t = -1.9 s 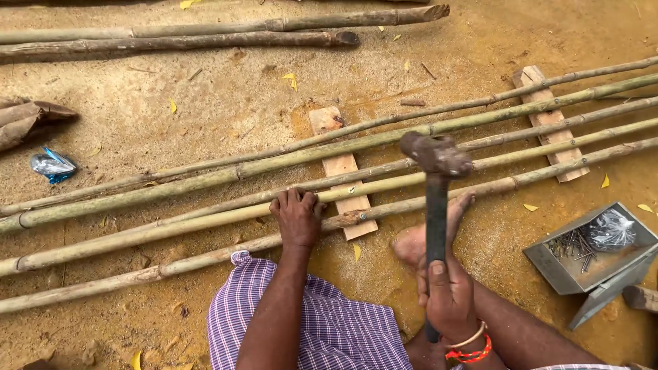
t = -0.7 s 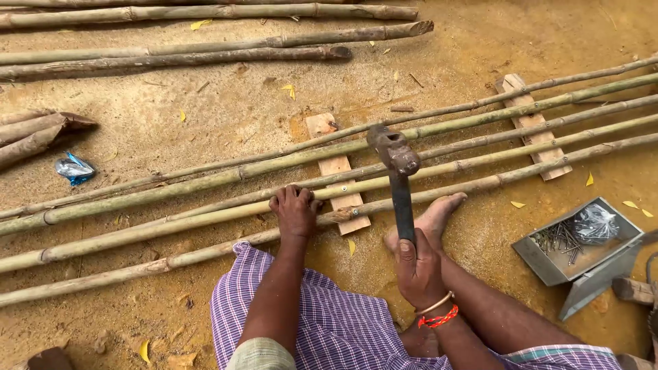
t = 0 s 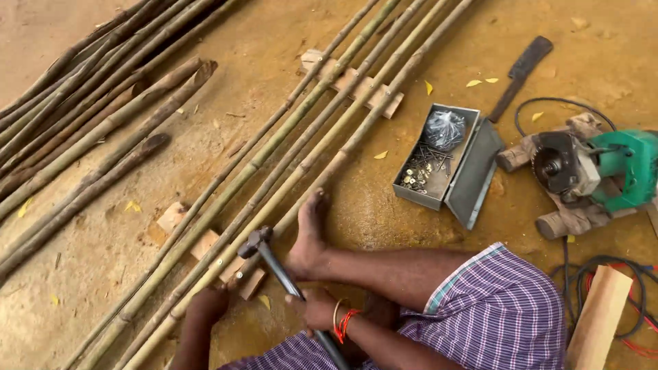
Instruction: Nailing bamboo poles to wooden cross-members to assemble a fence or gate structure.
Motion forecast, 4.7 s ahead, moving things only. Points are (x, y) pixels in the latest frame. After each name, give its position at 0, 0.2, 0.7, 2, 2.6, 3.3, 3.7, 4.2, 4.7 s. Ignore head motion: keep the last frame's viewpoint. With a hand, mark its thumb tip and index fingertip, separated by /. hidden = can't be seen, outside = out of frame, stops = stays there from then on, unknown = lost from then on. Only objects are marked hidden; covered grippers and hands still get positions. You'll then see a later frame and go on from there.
hammer with dark metal handle: (288, 286) (284, 282) (284, 282) (284, 282) (284, 282) (292, 285) (282, 275) (233, 275) (254, 282)
nail with washer: hidden hidden hidden (287, 294) (258, 323) (221, 276) (206, 256) stops
left hand: (228, 281)/(220, 293) (207, 300)/(196, 309) unknown
right hand: (288, 294)/(301, 308) (316, 262)/(322, 264) (405, 186)/(408, 184) (308, 299)/(309, 294) (281, 318)/(278, 310) (295, 311)/(308, 276) (287, 306)/(290, 310) (240, 303)/(258, 305) (255, 296)/(272, 303)

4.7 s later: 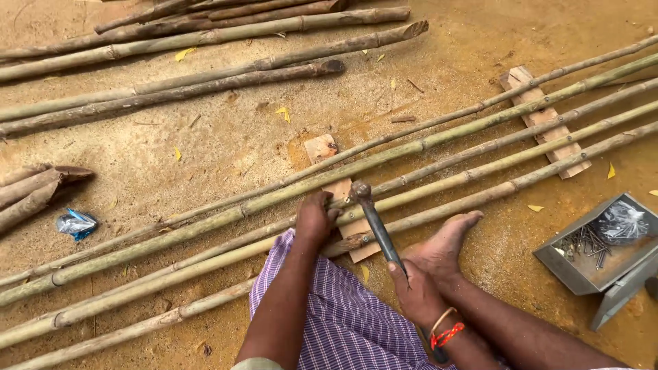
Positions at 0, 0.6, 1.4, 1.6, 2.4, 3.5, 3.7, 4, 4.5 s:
hammer with dark metal handle: (388, 250) (412, 266) (457, 192) (452, 212) (404, 212) (391, 257) stops
left hand: (338, 205)/(331, 199) (299, 213)/(275, 213) (300, 213)/(276, 213) (300, 215)/(275, 216) (303, 217)/(279, 218) unknown
right hand: (391, 264)/(395, 277) (421, 294)/(418, 308) (430, 244)/(420, 246) (417, 252)/(413, 252) (404, 248)/(403, 260) (587, 242)/(580, 238) (578, 241)/(574, 241) (588, 238)/(581, 235) (559, 240)/(560, 239)

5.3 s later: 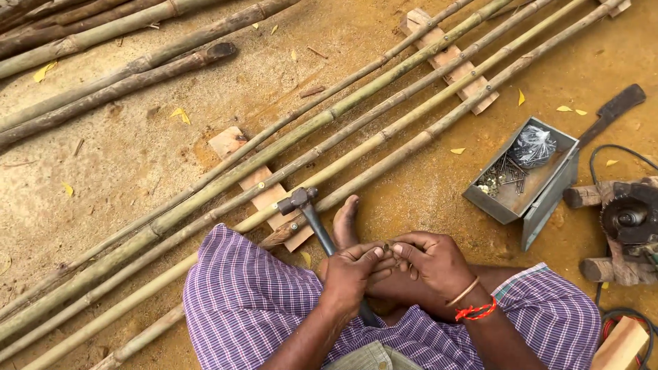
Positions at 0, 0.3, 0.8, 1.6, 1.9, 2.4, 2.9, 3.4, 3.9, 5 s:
hammer with dark metal handle: (325, 239) (325, 239) (325, 239) (341, 240) (348, 222) (289, 181) (299, 191) (363, 96) (356, 110) (297, 190)
nail with washer: (389, 250) (364, 265) (364, 272) (243, 164) (246, 153) (252, 156) stops
left hand: (379, 249)/(386, 245) (354, 263)/(361, 260) (357, 277)/(356, 271) (243, 166)/(245, 164) (250, 158)/(249, 163) (254, 161)/(257, 161) (247, 173)/(236, 160) (204, 186)/(174, 167) (198, 186)/(168, 169) (195, 184)/(167, 166)
right hand: (397, 249)/(391, 249) (373, 270)/(370, 263) (370, 277)/(363, 268) (346, 266)/(351, 264) (358, 249)/(353, 254) (294, 210)/(305, 216) (301, 203)/(315, 216) (319, 173)/(317, 164) (335, 159)/(327, 145) (303, 213)/(311, 220)

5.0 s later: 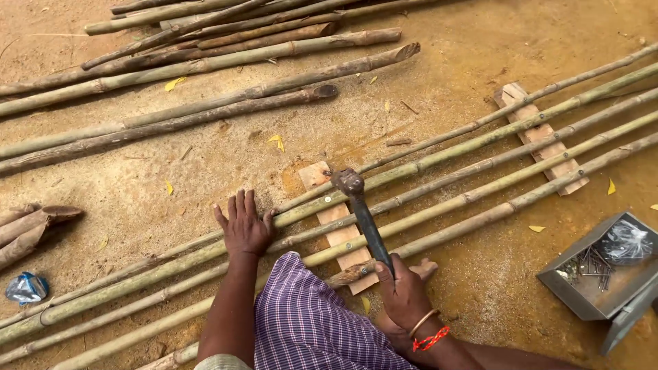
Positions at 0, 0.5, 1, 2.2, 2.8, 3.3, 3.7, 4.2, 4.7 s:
hammer with dark metal handle: (373, 238) (398, 280) stops
nail with washer: hidden hidden hidden (639, 268) (561, 289) (487, 309) (447, 340) (368, 255) (304, 185)
right hand: (377, 263)/(379, 270) (438, 284)/(435, 278) (605, 269)/(592, 268) (657, 256)/outside (570, 270)/(573, 270) (500, 312)/(488, 309) (459, 348)/(453, 343) (460, 321)/(438, 313) (393, 299)/(404, 276)

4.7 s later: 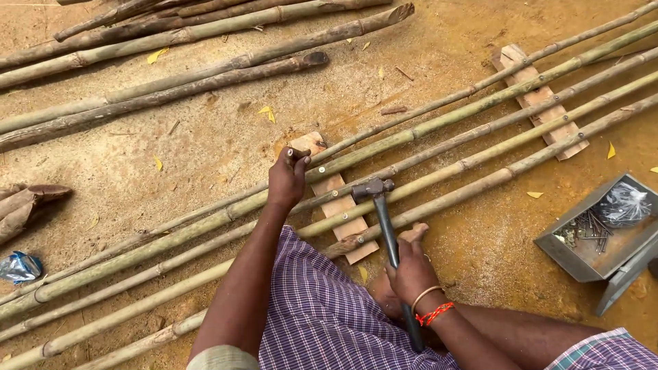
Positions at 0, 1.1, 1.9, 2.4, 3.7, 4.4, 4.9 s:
hammer with dark metal handle: (392, 249) (352, 197) (355, 193) (397, 220) (451, 118) (452, 163) (459, 149)
nail with washer: (291, 153) hidden (325, 164) (341, 158) stops
left hand: (304, 156)/(299, 156) (318, 162)/(322, 163) (311, 165)/(310, 167) (273, 163)/(258, 187) (263, 157)/(255, 171) (266, 163)/(257, 177) (264, 163)/(256, 176)
right hand: (384, 264)/(395, 242) (351, 214)/(364, 221) (359, 210)/(369, 219) (402, 245)/(399, 250) (432, 131)/(427, 135) (391, 201)/(395, 185) (410, 172)/(410, 167)

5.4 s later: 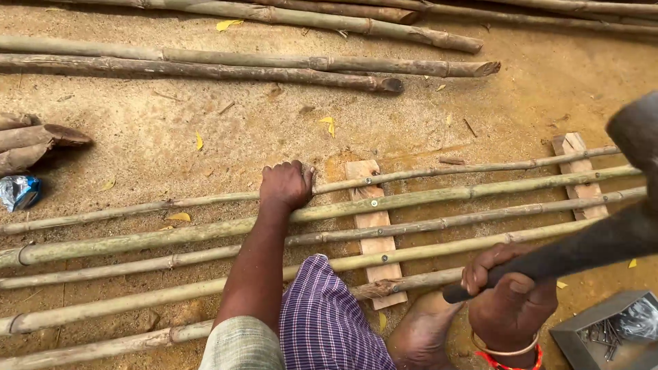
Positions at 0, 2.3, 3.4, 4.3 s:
hammer with dark metal handle: (586, 247) (477, 333) stops
bamboo panel with wooden cross-members: (411, 227) (491, 218) (366, 189) (366, 189)
left hand: (313, 169)/(295, 177) (263, 342)/(225, 326) outside outside
right hand: (490, 265)/(476, 256) (411, 313)/(408, 294) (407, 284)/(407, 278) outside/(368, 341)

